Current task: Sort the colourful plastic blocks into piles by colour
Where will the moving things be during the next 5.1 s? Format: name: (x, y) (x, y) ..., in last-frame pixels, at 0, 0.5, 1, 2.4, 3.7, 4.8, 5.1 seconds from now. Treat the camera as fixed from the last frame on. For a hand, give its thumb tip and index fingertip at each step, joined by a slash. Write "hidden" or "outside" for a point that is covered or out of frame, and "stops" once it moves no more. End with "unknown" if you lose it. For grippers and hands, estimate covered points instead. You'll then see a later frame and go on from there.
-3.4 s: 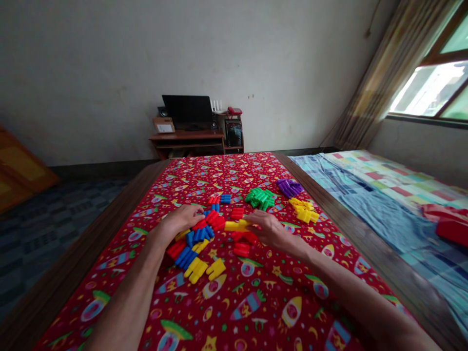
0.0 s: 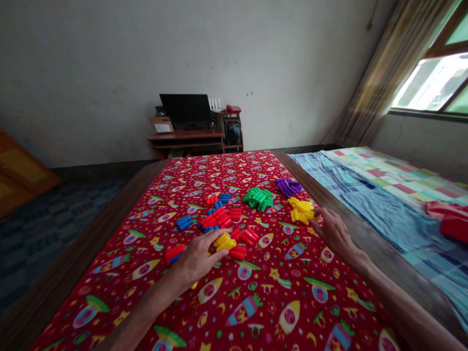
yellow plastic block: (224, 243) (252, 241) (282, 200) hidden hidden hidden hidden
yellow plastic block: (199, 249) (199, 249) (205, 247) (275, 211) hidden hidden hidden
yellow plastic block: (190, 274) (190, 274) (190, 274) hidden (247, 253) hidden hidden
left hand: (226, 248)/(230, 232) (251, 250)/(252, 236) (215, 244)/(217, 233) (222, 241)/(224, 241) (250, 262)/(249, 242) (229, 241)/(229, 244) (225, 241)/(224, 244)
right hand: (311, 219)/(313, 218) (263, 243)/(254, 239) (279, 204)/(280, 203) (281, 218)/(276, 217) (254, 264)/(243, 250) (248, 231)/(241, 224) (233, 217)/(227, 211)

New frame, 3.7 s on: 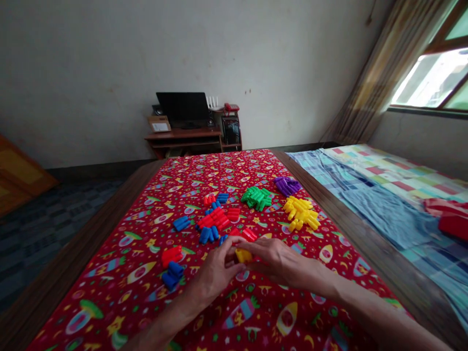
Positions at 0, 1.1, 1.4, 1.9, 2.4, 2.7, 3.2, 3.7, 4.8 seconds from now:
red plastic block: (233, 214) (233, 214) (233, 214) (233, 214) (233, 214) (233, 214) (233, 214) (233, 214) (216, 228)
left hand: (248, 264)/(246, 243) (226, 243)/(226, 245) (223, 242)/(222, 245) (223, 241)/(222, 247) (223, 242)/(222, 247) (222, 242)/(222, 247) (222, 241)/(222, 247) (222, 242)/(222, 248) (185, 220)/(190, 210)
right hand: (251, 267)/(240, 252) (246, 232)/(239, 225) (231, 218)/(225, 212) (277, 206)/(277, 203) (304, 203)/(299, 203) (310, 203)/(306, 203) (291, 217)/(290, 217) (296, 202)/(295, 205) (209, 217)/(203, 218)

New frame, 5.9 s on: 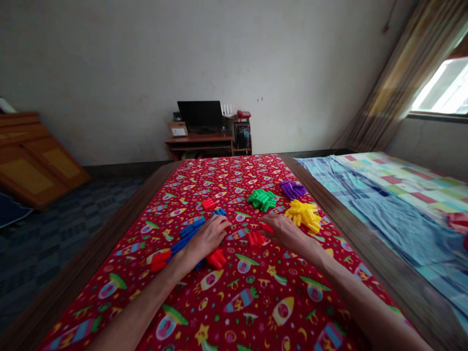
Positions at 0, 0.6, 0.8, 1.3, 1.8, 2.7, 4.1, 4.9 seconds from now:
red plastic block: (208, 205) (208, 205) (208, 205) (211, 203) (259, 218) hidden hidden hidden
red plastic block: (256, 238) (268, 236) hidden hidden hidden hidden hidden hidden
red plastic block: (230, 225) (242, 230) (266, 232) (272, 225) hidden hidden hidden hidden
red plastic block: (202, 237) (202, 237) (202, 237) (202, 237) (202, 237) (209, 241) (262, 225) hidden
red plastic block: (216, 258) (216, 258) (216, 258) (216, 258) (216, 258) (218, 259) (277, 222) hidden
left hand: (225, 231)/(232, 227) (238, 233)/(244, 222) (259, 239)/(265, 226) (216, 201)/(218, 198) (266, 222)/(267, 215) (212, 244)/(218, 234) (285, 265)/(292, 249) (241, 225)/(244, 222)
right hand: (261, 235)/(260, 232) (272, 238)/(261, 236) (275, 227)/(271, 228) (278, 216)/(277, 222) (279, 214)/(281, 221) (221, 277)/(218, 275) (284, 217)/(283, 219) (286, 213)/(285, 219)

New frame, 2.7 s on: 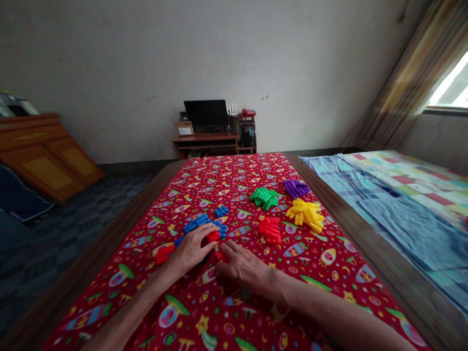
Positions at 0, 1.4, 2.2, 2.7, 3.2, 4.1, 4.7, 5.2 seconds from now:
red plastic block: (164, 253) (164, 253) (164, 253) hidden hidden (212, 245) (239, 246) (273, 220)
red plastic block: (194, 244) (194, 244) (194, 244) (194, 244) (218, 244) (256, 225) hidden hidden
red plastic block: (211, 237) (263, 223) hidden hidden hidden hidden hidden hidden
red plastic block: (219, 254) (278, 220) hidden hidden hidden hidden hidden hidden
left hand: (214, 239)/(220, 231) (285, 263)/(292, 247) (242, 222)/(245, 219) (186, 252)/(185, 233) (219, 246)/(222, 234) (220, 248)/(221, 235) (246, 251)/(245, 232) (249, 232)/(251, 230)
right hand: (222, 271)/(219, 270) (285, 215)/(285, 217) (287, 211)/(286, 217) (235, 287)/(223, 272) (235, 274)/(222, 269) (262, 230)/(262, 234) (276, 216)/(274, 218) (284, 224)/(283, 227)

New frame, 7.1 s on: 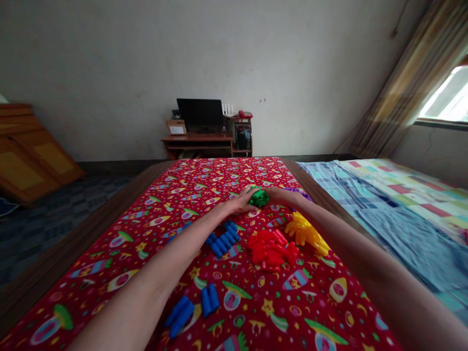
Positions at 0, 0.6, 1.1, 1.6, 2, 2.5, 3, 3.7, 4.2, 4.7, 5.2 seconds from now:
blue plastic block: (213, 222) (213, 222) (213, 222) (213, 222) (213, 222) (216, 247) (272, 268) hidden hidden hidden hidden
blue plastic block: (210, 299) (210, 299) (210, 299) (210, 299) (210, 299) (210, 299) (210, 299) (264, 291) (266, 303) (243, 290) (258, 314)
pile of red blocks: (271, 249) (271, 249) (269, 248) (262, 231) (263, 233) stops
left hand: (256, 211)/(260, 191) (258, 225)/(262, 206) (266, 260)/(273, 234) (262, 245)/(269, 216) (255, 250)/(261, 214) (222, 258)/(226, 241) (184, 233)/(188, 221) (258, 308)/(264, 275) (257, 317)/(261, 288) (247, 302)/(254, 282) (260, 334)/(271, 292)
right hand: (267, 206)/(260, 202) (301, 256)/(285, 225) (278, 261)/(269, 234) (267, 243)/(261, 221) (280, 246)/(270, 221) (223, 268)/(214, 253) (283, 292)/(271, 277) (292, 328)/(282, 312) (276, 326)/(267, 285) (313, 289)/(310, 272) (262, 328)/(256, 320)

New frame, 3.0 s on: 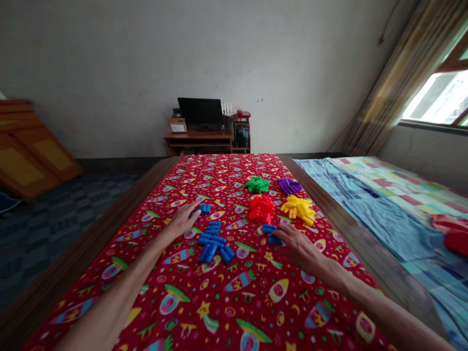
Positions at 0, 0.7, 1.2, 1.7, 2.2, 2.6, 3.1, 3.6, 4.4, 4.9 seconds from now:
blue plastic block: (226, 253) (265, 243) (266, 253) (250, 245) (261, 256) (297, 240) hidden hidden hidden hidden
blue plastic block: (205, 209) (205, 209) (205, 209) (205, 209) (205, 209) (211, 215) (220, 225) (218, 228) (238, 240) (270, 238)
blue plastic block: hidden hidden hidden hidden (226, 257) (226, 257) (226, 257) (250, 243) (299, 237) hidden
left hand: (200, 210)/(201, 203) (261, 252)/(265, 234) (260, 261)/(262, 245) (253, 251)/(257, 239) (263, 266)/(270, 240) (227, 224)/(228, 215) (220, 227)/(221, 220) (218, 227)/(217, 225) (234, 241)/(239, 229) (220, 248)/(227, 234)
right hand: (278, 246)/(269, 237) (284, 259)/(278, 251) (274, 263)/(267, 242) (299, 242)/(298, 233) (264, 262)/(259, 260) (298, 231)/(310, 245) (273, 242)/(273, 249) (249, 249)/(245, 245) (243, 253)/(238, 243) (279, 241)/(273, 241)

